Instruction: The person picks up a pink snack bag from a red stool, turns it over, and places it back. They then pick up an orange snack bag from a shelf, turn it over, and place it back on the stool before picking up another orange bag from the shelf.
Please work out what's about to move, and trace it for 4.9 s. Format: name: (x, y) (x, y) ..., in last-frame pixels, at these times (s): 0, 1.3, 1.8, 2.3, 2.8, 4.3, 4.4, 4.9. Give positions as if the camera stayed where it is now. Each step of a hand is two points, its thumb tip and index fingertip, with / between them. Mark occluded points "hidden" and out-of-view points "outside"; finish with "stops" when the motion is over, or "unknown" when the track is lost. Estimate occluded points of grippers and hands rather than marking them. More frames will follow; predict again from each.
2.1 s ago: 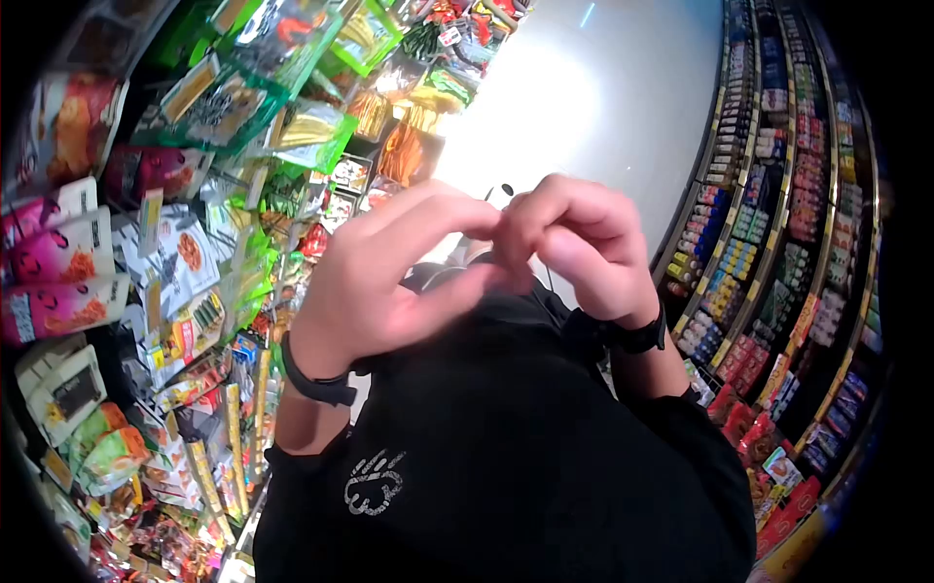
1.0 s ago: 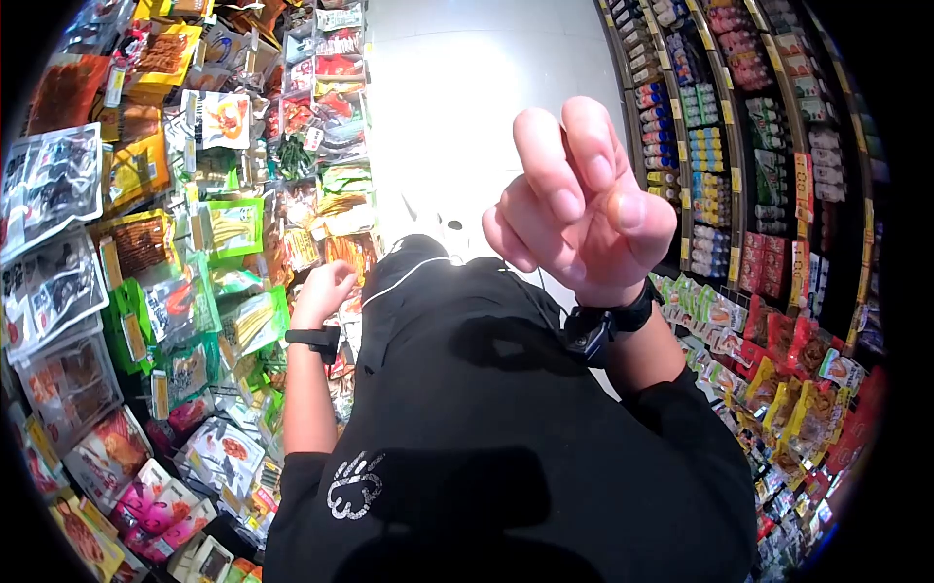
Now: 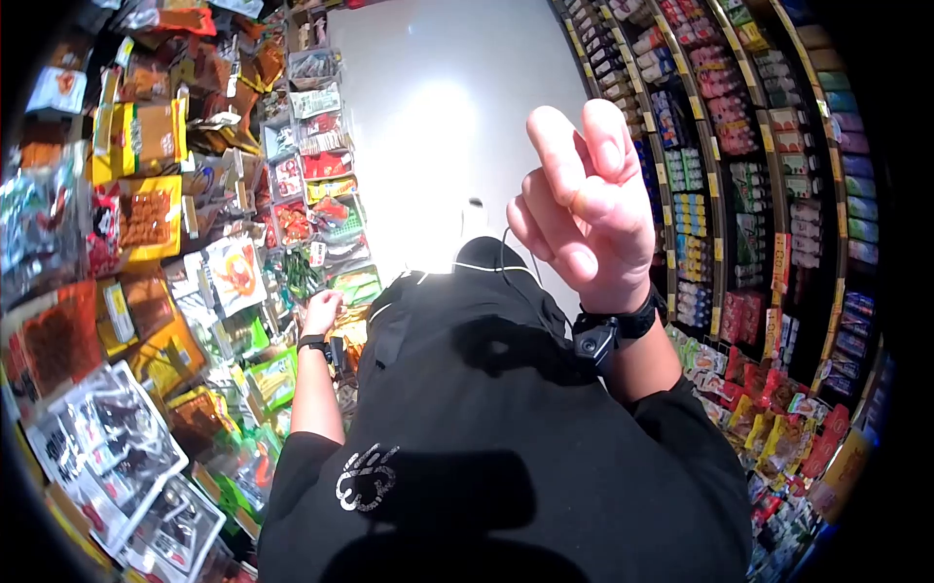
left hand: (339, 289)/(343, 291) (383, 155)/(387, 164) (349, 83)/(355, 88) (338, 28)/(340, 33) outside outside outside outside
right hand: (580, 191)/(612, 167) outside outside outside outside outside outside outside

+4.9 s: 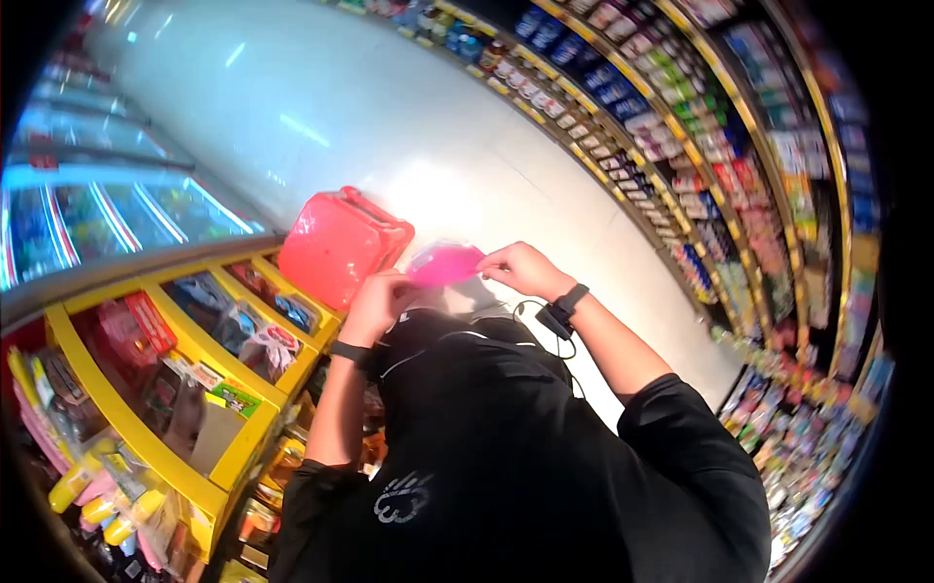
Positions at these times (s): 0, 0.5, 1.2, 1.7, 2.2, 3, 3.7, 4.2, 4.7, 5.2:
pink snack bag: (444, 265) (638, 351) (697, 405) (732, 360) (731, 403) (762, 409) (769, 422) (765, 453) (745, 483) (717, 503)
left hand: (414, 291)/(417, 283) (653, 361)/(656, 355) (729, 395)/(732, 391) (744, 339)/(744, 336) (743, 379)/(741, 381) (762, 406)/(763, 408) (769, 407)/(767, 408) (772, 443)/(771, 443) (755, 472)/(752, 473) (730, 499)/(725, 496)
right hand: (488, 268)/(481, 264) (665, 365)/(665, 351) (695, 427)/(696, 422) (745, 388)/(746, 388) (743, 426)/(744, 426) (771, 431)/(770, 431) (780, 442)/(782, 442) (760, 475)/(761, 475) (743, 492)/(741, 492) (719, 510)/(715, 511)

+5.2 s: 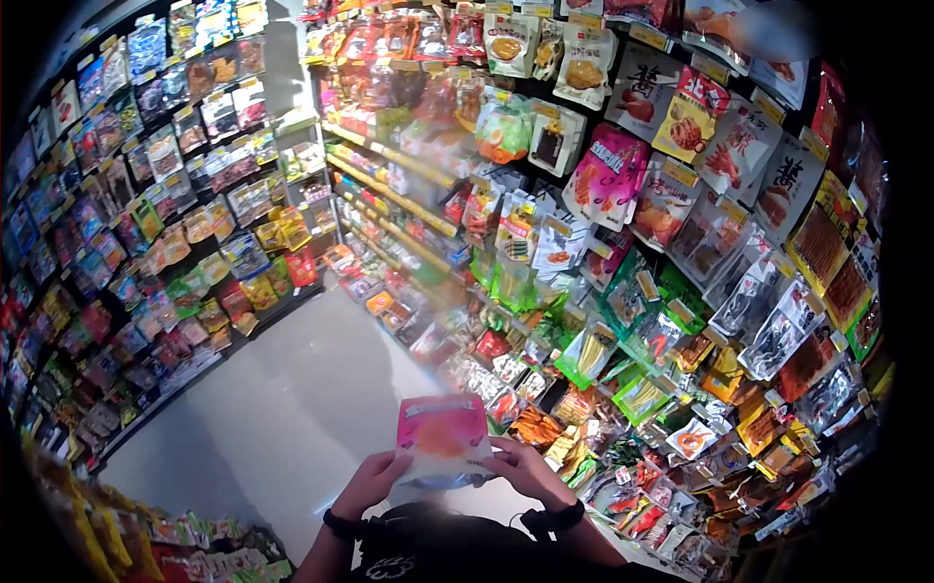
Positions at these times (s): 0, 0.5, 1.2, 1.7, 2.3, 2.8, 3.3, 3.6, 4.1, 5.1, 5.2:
pink snack bag: (442, 439) (477, 297) (516, 228) (559, 239) (592, 234) (597, 187) (601, 183) (599, 190) (540, 250) (441, 328) (418, 356)
left hand: (406, 453)/(414, 456) (446, 315)/(449, 324) (490, 267)/(493, 261) (540, 267)/(544, 256) (568, 247)/(565, 239) (572, 199)/(573, 197) (576, 189)/(579, 188) (572, 192)/(574, 192) (538, 227)/(551, 225) (465, 313)/(503, 320) (439, 338)/(485, 353)
right hand: (485, 459)/(475, 442) (508, 335)/(505, 314) (550, 281)/(550, 259) (595, 344)/(593, 338) (560, 450)/(556, 455) (611, 252)/(616, 244) (601, 226)/(598, 223) (599, 240)/(596, 237) (564, 254)/(569, 253) (481, 352)/(497, 348) (455, 388)/(471, 385)

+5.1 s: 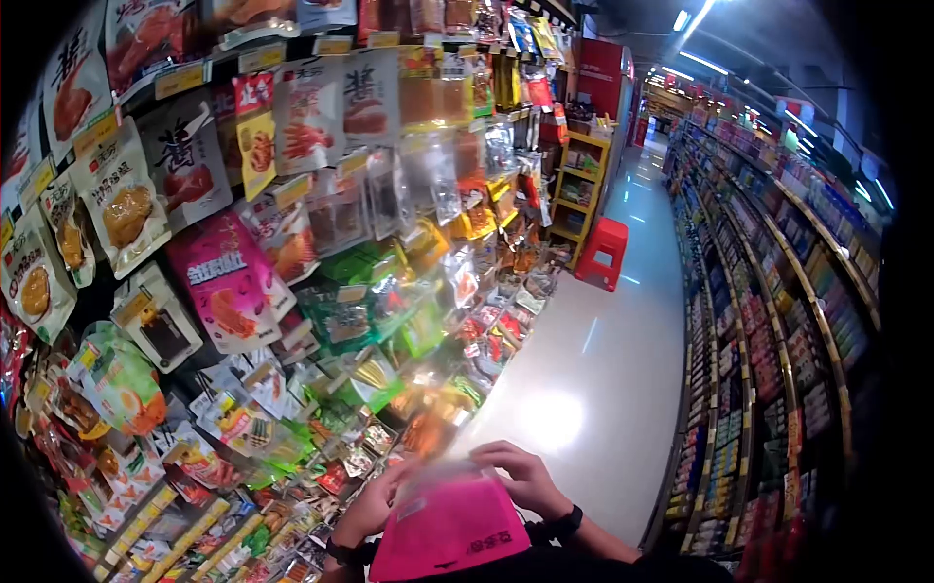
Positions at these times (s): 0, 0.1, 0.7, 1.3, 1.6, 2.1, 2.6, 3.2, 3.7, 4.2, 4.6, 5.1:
pink snack bag: (450, 522) (493, 536) (608, 566) (654, 402) (639, 367) (649, 333) (697, 285) (696, 279) (676, 250) (672, 239) (672, 236) (684, 208)
left hand: (424, 499)/(415, 458) (469, 521)/(462, 473) (603, 521)/(613, 491) (621, 424)/(623, 419) (618, 358)/(619, 371) (632, 340)/(629, 344) (676, 314)/(676, 310) (685, 297)/(686, 294) (677, 242)/(678, 242) (661, 239)/(660, 242) (661, 231)/(661, 238) (674, 207)/(675, 208)
right hand: (483, 473)/(475, 458) (526, 489)/(519, 476) (641, 535)/(643, 514) (661, 444)/(651, 443) (660, 382)/(647, 393) (669, 349)/(659, 359) (717, 317)/(714, 312) (720, 299)/(719, 293) (695, 256)/(690, 248) (687, 250)/(682, 253) (685, 235)/(681, 243) (697, 216)/(695, 213)

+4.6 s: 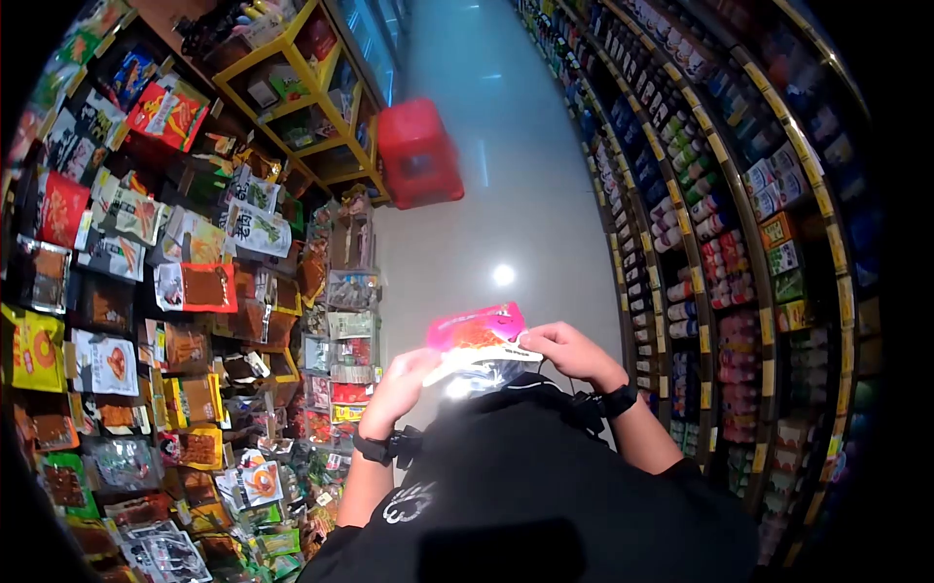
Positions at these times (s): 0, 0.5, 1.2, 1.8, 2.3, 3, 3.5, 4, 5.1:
pink snack bag: (479, 341) (495, 214) (457, 160) (448, 104) (461, 79) (426, 81) (393, 92) (392, 93) (387, 96)
left hand: (436, 352)/(448, 354) (457, 224)/(462, 219) (423, 152)/(426, 135) (419, 90)/(426, 86) (433, 66)/(437, 62) (396, 74)/(398, 72) (369, 78)/(371, 78) (364, 82)/(365, 81) (373, 158)/(373, 162)
right hand: (520, 332)/(515, 348) (561, 214)/(549, 203) (469, 131)/(462, 132) (463, 71)/(456, 71) (472, 45)/(470, 48) (436, 48)/(435, 52) (403, 73)/(405, 77) (397, 81)/(400, 86) (470, 166)/(475, 171)

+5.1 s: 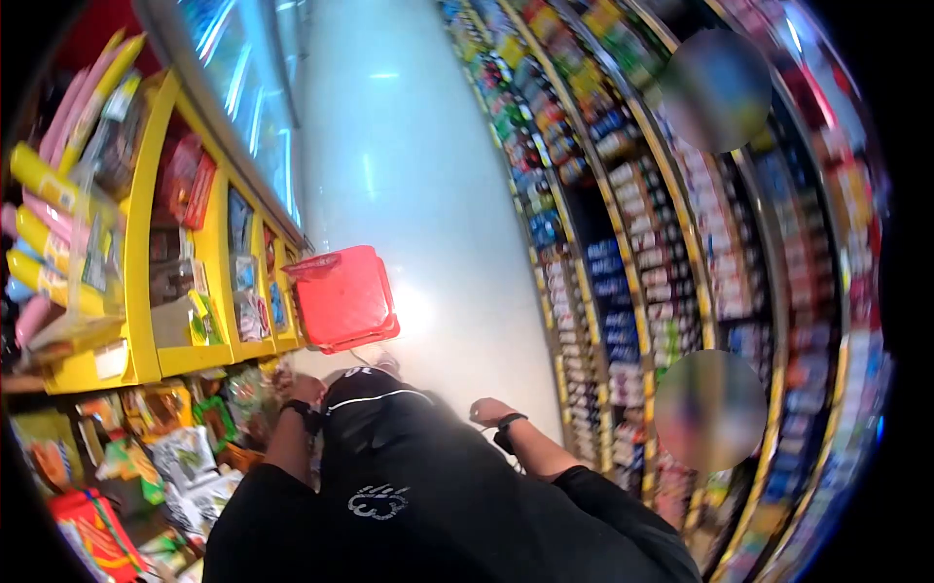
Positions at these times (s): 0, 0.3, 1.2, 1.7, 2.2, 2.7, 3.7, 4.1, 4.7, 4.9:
left hand: (320, 381)/(321, 386) (329, 405)/(326, 412) (435, 395)/(428, 390) (485, 365)/(480, 368) (547, 402)/(540, 398) (570, 461)/(564, 454) (582, 535)/(577, 531) (581, 557)/(578, 555) outside/(570, 580) outside
right hand: (470, 416)/(471, 412) (460, 450)/(459, 447) (458, 504)/(454, 505) (504, 498)/(497, 497) (478, 520)/(472, 515) (490, 562)/(485, 557) outside outside outside outside

